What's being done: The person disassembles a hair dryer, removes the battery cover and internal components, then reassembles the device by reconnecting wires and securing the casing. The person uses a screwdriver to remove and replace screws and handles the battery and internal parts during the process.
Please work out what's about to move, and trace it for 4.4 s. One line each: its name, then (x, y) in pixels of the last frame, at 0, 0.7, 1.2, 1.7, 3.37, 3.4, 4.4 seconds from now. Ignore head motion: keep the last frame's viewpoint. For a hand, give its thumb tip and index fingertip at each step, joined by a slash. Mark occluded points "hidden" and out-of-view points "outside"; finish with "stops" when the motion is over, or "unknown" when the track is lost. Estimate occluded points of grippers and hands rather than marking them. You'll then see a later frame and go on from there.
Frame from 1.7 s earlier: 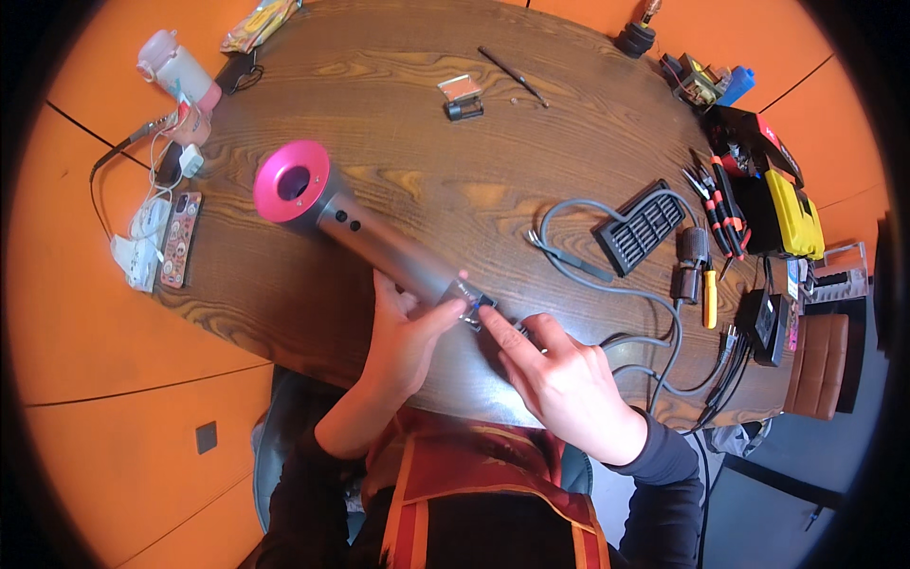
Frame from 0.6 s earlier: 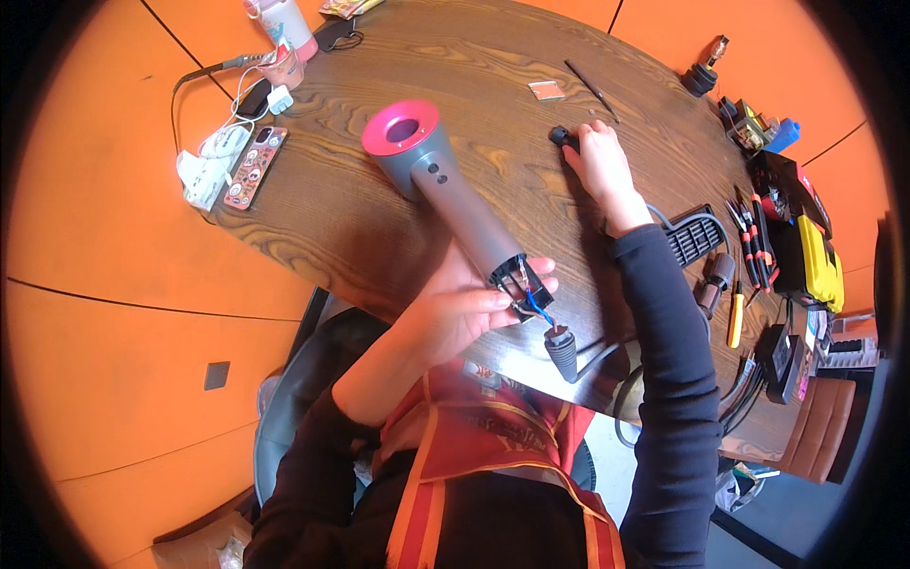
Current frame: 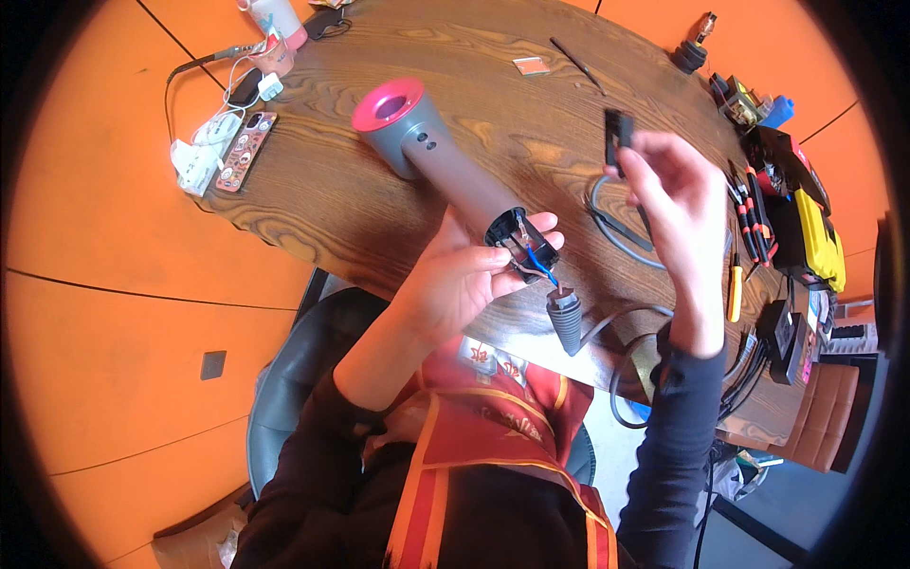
black plastic handle cover: (617, 138) (613, 291) (591, 303) (582, 291) (535, 277) (533, 279) (555, 267)
left hand: (502, 249)/(502, 181) (482, 242)/(498, 210) (495, 257)/(484, 211) (501, 260)/(491, 211) (502, 275)/(487, 233) (500, 274)/(486, 235) (496, 263)/(474, 238)
right hand: (619, 159)/(621, 153) (617, 321)/(641, 266) (543, 293)/(584, 300) (539, 288)/(575, 287) (504, 277)/(527, 272) (502, 278)/(525, 273) (545, 270)/(554, 254)

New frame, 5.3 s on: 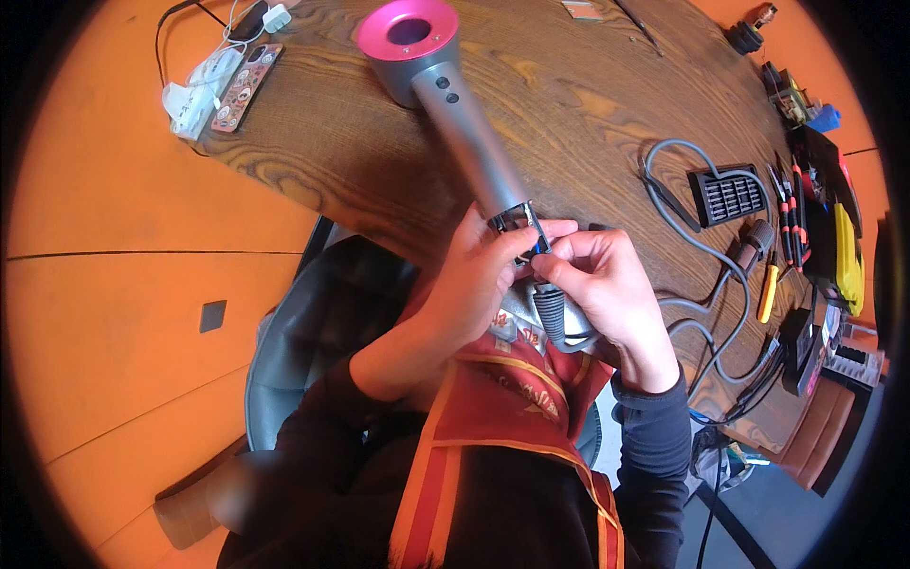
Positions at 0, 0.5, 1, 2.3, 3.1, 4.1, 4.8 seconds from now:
grey and pink hair dryer: (455, 115) (457, 126) (487, 109) (480, 112) (477, 116) (498, 115) (503, 107)
left hand: (528, 231)/(531, 206) (538, 233)/(553, 227) (536, 235)/(548, 209) (499, 237)/(526, 231) (507, 239)/(534, 228) (521, 239)/(547, 223) (528, 237)/(547, 221)
right hand: (538, 261)/(540, 281) (548, 260)/(541, 272) (544, 266)/(526, 272) (536, 270)/(524, 278) (549, 266)/(552, 260) (557, 269)/(563, 266) (549, 250)/(555, 252)

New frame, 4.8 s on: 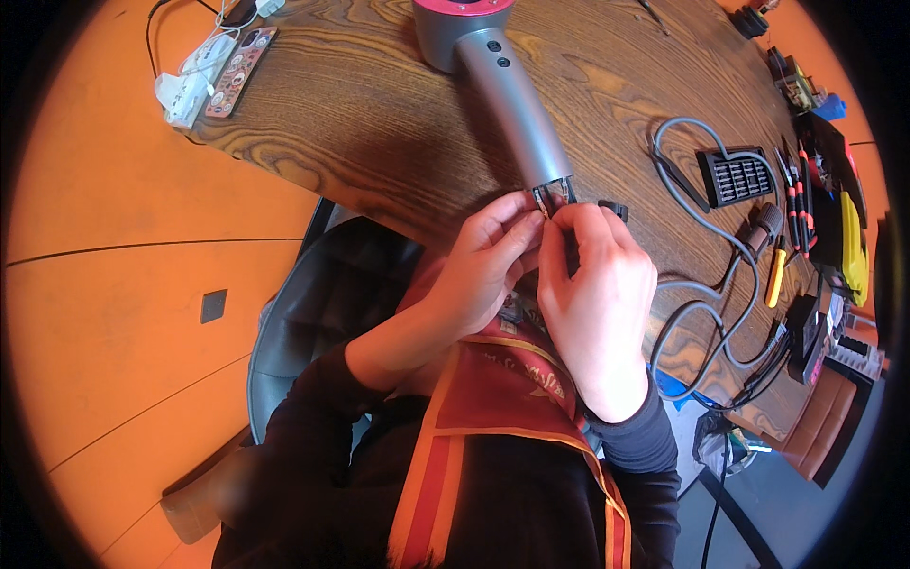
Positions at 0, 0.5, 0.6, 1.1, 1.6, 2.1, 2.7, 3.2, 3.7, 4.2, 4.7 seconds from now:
grey and pink hair dryer: (508, 81) (510, 92) (507, 94) (508, 94) (505, 94) (507, 91) (499, 93) (501, 89) (500, 87) (490, 87) (488, 86)
left hand: (535, 214)/(555, 198) (539, 223)/(561, 210) (536, 218)/(562, 210) (546, 214)/(568, 211) (544, 218)/(565, 211) (546, 216)/(569, 209) (548, 216)/(568, 210) (548, 215)/(566, 206) (550, 210)/(570, 204) (540, 208)/(561, 202) (548, 228)/(563, 198)
right hand: (558, 228)/(564, 230) (568, 225)/(570, 218) (567, 229)/(567, 220) (560, 269)/(578, 221) (570, 258)/(591, 257) (578, 240)/(581, 260) (576, 235)/(578, 251) (583, 226)/(587, 237) (583, 220)/(584, 225) (575, 219)/(581, 227) (569, 218)/(575, 228)

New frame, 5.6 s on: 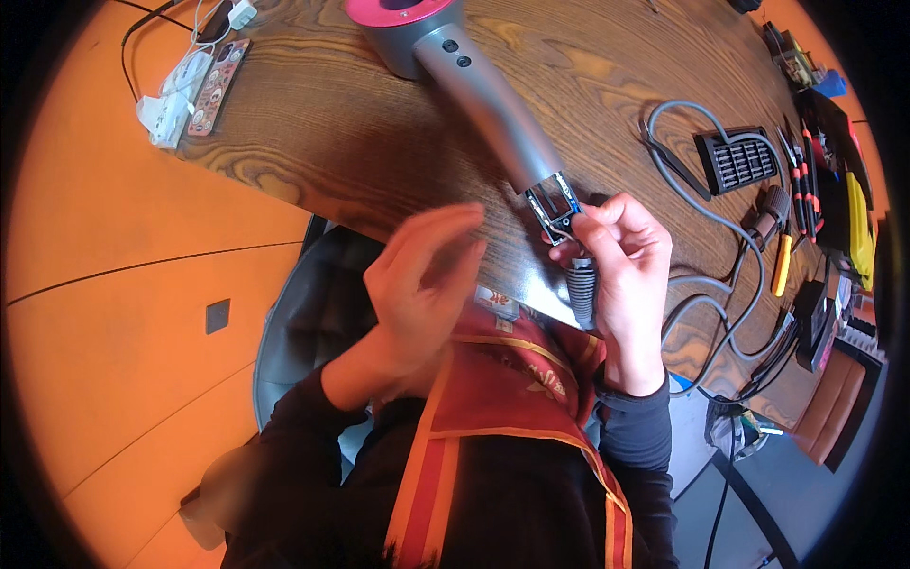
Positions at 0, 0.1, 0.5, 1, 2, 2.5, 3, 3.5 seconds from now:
black plastic handle cover: (600, 198) (600, 198) (600, 198) (600, 198) (633, 210) (635, 220) (585, 199) (642, 207)
left hand: (488, 242)/(494, 214) (489, 229)/(505, 209) (524, 216)/(545, 208) (541, 199)/(559, 177) (545, 188)/(558, 173) (546, 189)/(561, 170) (546, 189)/(531, 186) (549, 188)/(563, 172)
right hand: (578, 216)/(585, 225) (580, 216)/(587, 225) (579, 219)/(586, 231) (580, 216)/(581, 229) (613, 237)/(661, 194) (643, 245)/(659, 207) (578, 227)/(607, 200) (627, 227)/(662, 201)

